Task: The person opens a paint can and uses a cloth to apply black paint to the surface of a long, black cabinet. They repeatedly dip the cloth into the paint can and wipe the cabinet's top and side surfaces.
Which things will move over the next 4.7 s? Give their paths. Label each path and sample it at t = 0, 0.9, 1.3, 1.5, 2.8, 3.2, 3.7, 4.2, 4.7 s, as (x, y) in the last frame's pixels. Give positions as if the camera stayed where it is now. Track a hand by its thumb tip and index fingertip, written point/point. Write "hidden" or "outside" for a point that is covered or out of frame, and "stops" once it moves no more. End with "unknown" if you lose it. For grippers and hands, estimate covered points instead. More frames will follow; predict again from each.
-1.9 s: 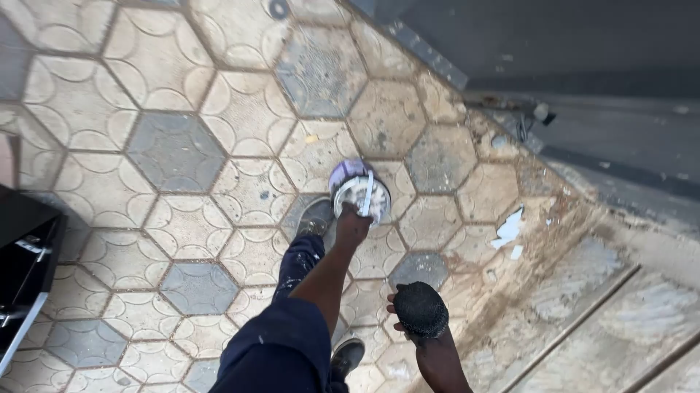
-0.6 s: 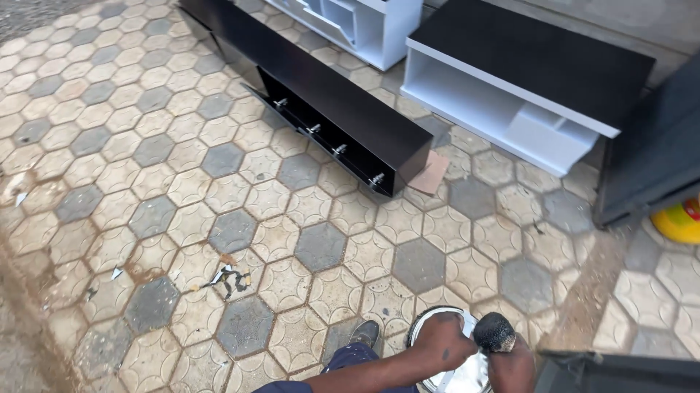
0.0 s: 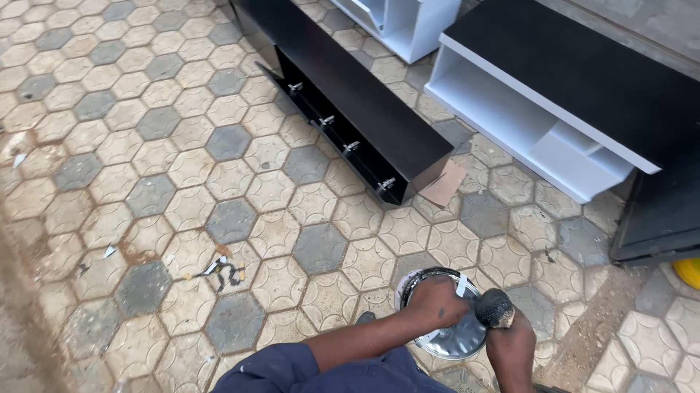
purple paint can: (437, 310) (512, 206) (518, 214) (500, 223) (238, 164) (182, 94) (132, 32) outside outside
round paint can lid: (446, 318) (584, 191) (587, 173) (568, 166) (268, 137) (212, 75) (165, 22) outside outside
black-stained cloth pad: (494, 309) (630, 192) (637, 170) (618, 162) (304, 102) (243, 39) outside outside outside
left hand: (459, 308)/(443, 309) (519, 185)/(508, 196) (518, 189)/(522, 194) (499, 198)/(513, 209) (233, 152)/(235, 163) (184, 93)/(188, 95) (139, 32)/(143, 33) outside outside
right hand: (493, 325)/(490, 317) (633, 193)/(635, 174) (627, 171)/(630, 151) (600, 157)/(606, 144) (289, 110)/(287, 109) (231, 49)/(232, 55) (182, 2)/(184, 12) outside outside

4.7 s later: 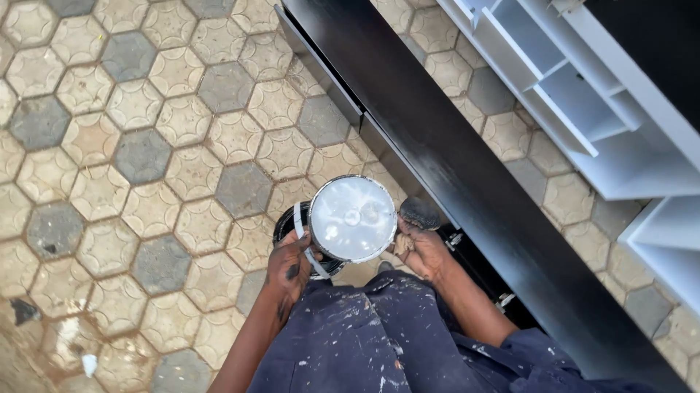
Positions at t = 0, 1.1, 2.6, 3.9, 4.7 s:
purple paint can: (304, 240) (265, 106) (306, 171) stops
round paint can lid: (352, 219) (303, 108) (350, 181) (345, 175) (354, 145)
black-stained cloth pad: (419, 216) (355, 143) (344, 205) (344, 198) (371, 165)
left hand: (308, 231)/(317, 227) (266, 93)/(275, 97) (363, 145)/(382, 130) (367, 136)/(378, 132) (361, 140)/(368, 134)
right hand: (398, 214)/(392, 220) (339, 131)/(335, 133) (349, 196)/(351, 197) (348, 189)/(349, 188) (368, 155)/(375, 156)

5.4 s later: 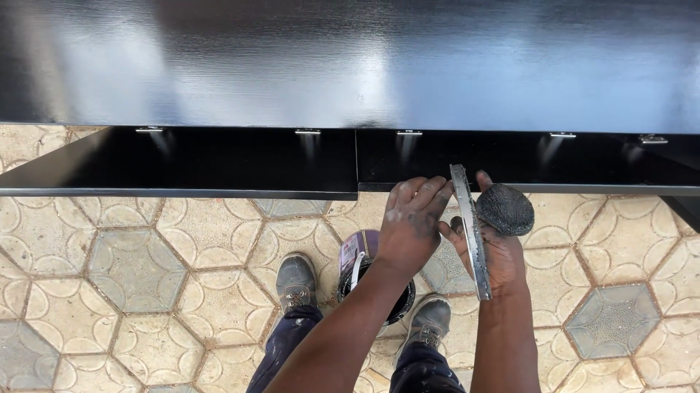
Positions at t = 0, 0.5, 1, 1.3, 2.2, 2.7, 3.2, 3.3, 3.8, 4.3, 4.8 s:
round paint can lid: (470, 231) (476, 213) (472, 211) (464, 223) (448, 278) (444, 276) (461, 266) (466, 266) (469, 270) stops
black-stained cloth pad: (504, 210) (508, 199) (504, 196) (501, 199) (484, 244) (492, 246) (504, 240) stops
black cabinet flap door: (536, 164) (527, 163) (524, 160) (529, 160) (507, 185) (507, 187) (512, 187) (511, 188) (510, 187) (510, 182) (507, 181)
black cabinet flap door: (202, 164) (202, 164) (195, 166) (200, 159) (211, 156) (230, 162) (235, 160) (236, 160) (217, 168) (215, 177) (215, 179)
left hand: (434, 216)/(452, 186) (311, 218)/(323, 230) (301, 185)/(316, 204) (298, 175)/(316, 194) (294, 158)/(314, 179) (292, 161)/(310, 181) (291, 156)/(312, 177) (292, 154)/(312, 177) (294, 173)/(310, 192) (298, 201)/(312, 215) (297, 205)/(317, 224)
right hand: (470, 216)/(479, 178) (473, 207)/(482, 173) (468, 200)/(479, 172) (465, 197)/(470, 179) (457, 251)/(456, 229) (463, 250)/(463, 226) (479, 237)/(468, 227) (479, 235)/(475, 221) (475, 243)/(478, 222) (466, 244)/(468, 222) (468, 253)/(459, 235)

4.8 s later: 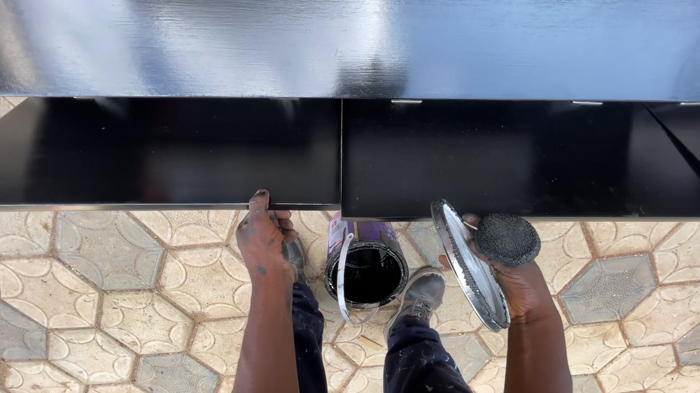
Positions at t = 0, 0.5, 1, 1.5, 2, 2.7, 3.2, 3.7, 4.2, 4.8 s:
purple paint can: (365, 265) (365, 265) (365, 265) (365, 265) (365, 265) (364, 261) (441, 280) (514, 275) (520, 275) (520, 275)
round paint can lid: (469, 265) (464, 272) (457, 271) (456, 268) (454, 289) (430, 214) stops
black-stained cloth pad: (506, 240) (503, 243) (496, 242) (494, 239) (502, 257) (475, 279) (512, 329) (531, 318) (502, 260) (508, 272)
black cabinet flap door: (516, 160) (516, 162) (512, 159) (513, 157) (513, 186) stops
black cabinet flap door: (175, 153) (172, 152) (175, 158) (172, 158) (410, 201) stops
left hand: (263, 195)/(289, 217) (264, 188)/(289, 212) (271, 202)/(289, 214) (267, 192)/(304, 217) (258, 216)/(304, 225) (333, 310)/(322, 283) (405, 319)/(406, 300) (490, 310)/(467, 280) (467, 355)/(454, 334) (495, 338)/(480, 304)
right hand: (465, 249)/(456, 227) (469, 252)/(458, 230) (465, 251)/(458, 228) (468, 249)/(463, 225) (478, 264)/(476, 240) (458, 288)/(468, 280) (531, 342)/(515, 335) (535, 330)/(538, 311) (507, 263)/(499, 257) (519, 276)/(514, 268)

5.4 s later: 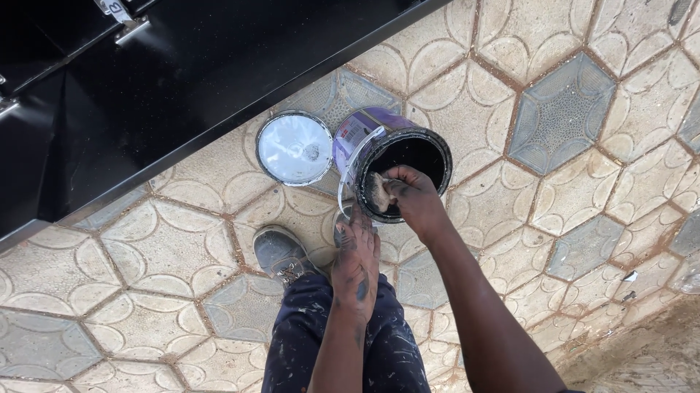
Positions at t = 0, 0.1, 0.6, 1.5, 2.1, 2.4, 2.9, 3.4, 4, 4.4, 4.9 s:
black-stained cloth pad: (377, 192) (383, 201) (385, 200) (389, 179) (391, 187) (376, 204) (384, 177) (392, 179) (380, 183) (379, 185) (393, 181)
left hand: (340, 224)/(355, 204) (334, 222)/(356, 201) (326, 224)/(353, 204) (327, 231)/(353, 209) (329, 232)/(352, 209) (327, 231)/(351, 209) (326, 232)/(352, 212) (327, 232)/(352, 212) (332, 224)/(350, 210) (351, 221)/(335, 211) (360, 219)/(361, 205)
right hand: (387, 185)/(381, 180) (398, 190)/(389, 182) (397, 190)/(390, 182) (401, 184)/(397, 173) (394, 185)/(394, 172) (383, 188)/(379, 180) (394, 189)/(401, 172) (396, 196)/(406, 183) (397, 190)/(389, 175) (397, 181)/(386, 174) (409, 172)/(399, 168)

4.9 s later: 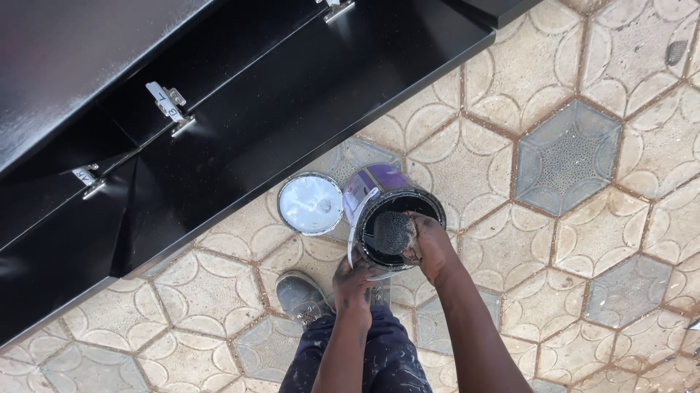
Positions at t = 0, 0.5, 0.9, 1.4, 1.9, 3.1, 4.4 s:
purple paint can: (395, 217) (409, 175) (400, 174) stops
black-stained cloth pad: (394, 233) (416, 200) (452, 247) (539, 237) outside outside outside
left hand: (367, 266)/(368, 253) (391, 232)/(381, 210) (372, 347)/(368, 322) (479, 329)/(477, 312) (697, 216)/(688, 192) outside unknown
right hand: (408, 224)/(398, 221) (429, 199)/(430, 198) (457, 233)/(461, 244) (555, 258)/(567, 226) outside unknown

